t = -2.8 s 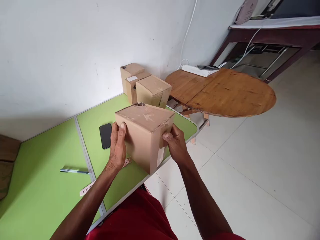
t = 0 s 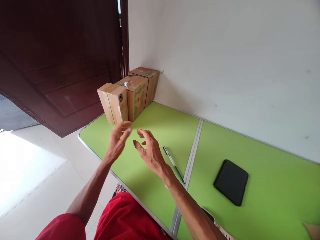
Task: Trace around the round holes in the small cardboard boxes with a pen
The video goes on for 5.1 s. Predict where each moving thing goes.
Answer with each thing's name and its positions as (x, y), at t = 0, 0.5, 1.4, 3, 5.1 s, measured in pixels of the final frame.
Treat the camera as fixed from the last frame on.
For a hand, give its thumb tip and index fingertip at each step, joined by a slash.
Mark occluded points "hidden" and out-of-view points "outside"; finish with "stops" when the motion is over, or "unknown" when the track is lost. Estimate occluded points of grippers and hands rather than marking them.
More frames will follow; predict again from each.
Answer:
small taped cardboard box with black-ringed hole: (114, 103) (113, 103) (206, 191) outside (218, 201)
right hand: (134, 140)/(134, 129) (111, 113)/(124, 101) (187, 227)/(190, 174) (234, 214)/(190, 193) (249, 207)/(195, 181)

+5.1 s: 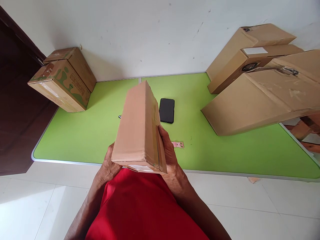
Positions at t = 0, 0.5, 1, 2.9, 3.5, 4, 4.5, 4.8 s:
small taped cardboard box with black-ringed hole: (140, 130) (123, 152) (106, 137) (125, 149) (116, 144) (107, 153) stops
right hand: (157, 121)/(134, 128) (137, 144)/(131, 126) (132, 159)/(133, 123) (116, 124)/(120, 109) (111, 132)/(110, 121) (139, 124)/(141, 119) (142, 128)/(142, 129) (138, 129)/(140, 128)

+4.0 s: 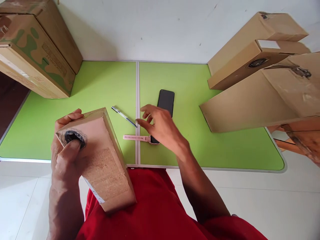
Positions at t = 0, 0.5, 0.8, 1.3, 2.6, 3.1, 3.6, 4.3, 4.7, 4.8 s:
small taped cardboard box with black-ringed hole: (100, 160) (101, 158) (103, 160) (106, 157) (108, 158) (108, 157) (108, 158) (110, 160) (107, 161) (106, 159)
pen with translucent barrel: (124, 117) (124, 114) (128, 112) (153, 98) (152, 143) (148, 139) (151, 138) (157, 144) (150, 102) (145, 106)
left hand: (85, 143)/(78, 119) (86, 135)/(84, 114) (90, 134)/(89, 113) (98, 142)/(91, 110) (102, 136)/(95, 113) (99, 130)/(96, 113) (99, 132)/(96, 114) (101, 135)/(96, 113) (101, 142)/(92, 111) (100, 142)/(92, 110)
right hand: (136, 119)/(138, 112) (138, 122)/(137, 122) (133, 122)/(135, 121) (133, 112)/(138, 114) (111, 136)/(110, 139) (112, 135)/(111, 138) (115, 133)/(117, 140) (126, 114)/(124, 114) (159, 105)/(155, 106) (160, 108)/(153, 108)

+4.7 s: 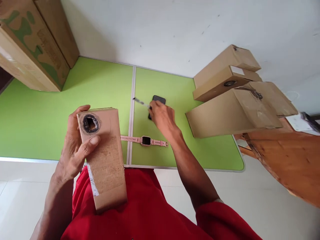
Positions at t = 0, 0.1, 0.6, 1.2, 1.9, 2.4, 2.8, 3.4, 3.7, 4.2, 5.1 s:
small taped cardboard box with black-ringed hole: (104, 159) (102, 157) (101, 153) (104, 158) (101, 156) (101, 158) (101, 157) (101, 153) (103, 153) (103, 153) (99, 152)
pen with translucent barrel: (146, 105) (140, 108) (137, 109) (139, 106) stops
left hand: (99, 139)/(91, 107) (98, 138)/(91, 107) (98, 138)/(89, 106) (102, 139)/(92, 106) (96, 139)/(89, 107) (96, 140)/(88, 108) (97, 140)/(89, 108) (98, 137)/(90, 105) (100, 136)/(92, 107) (100, 137)/(92, 106) (93, 136)/(87, 108)
right hand: (153, 108)/(149, 109) (153, 111)/(146, 111) (150, 114)/(142, 110) (137, 142)/(145, 129) (134, 141)/(138, 135) (141, 142)/(143, 143) (141, 138)/(142, 141) (140, 138)/(141, 139) stops

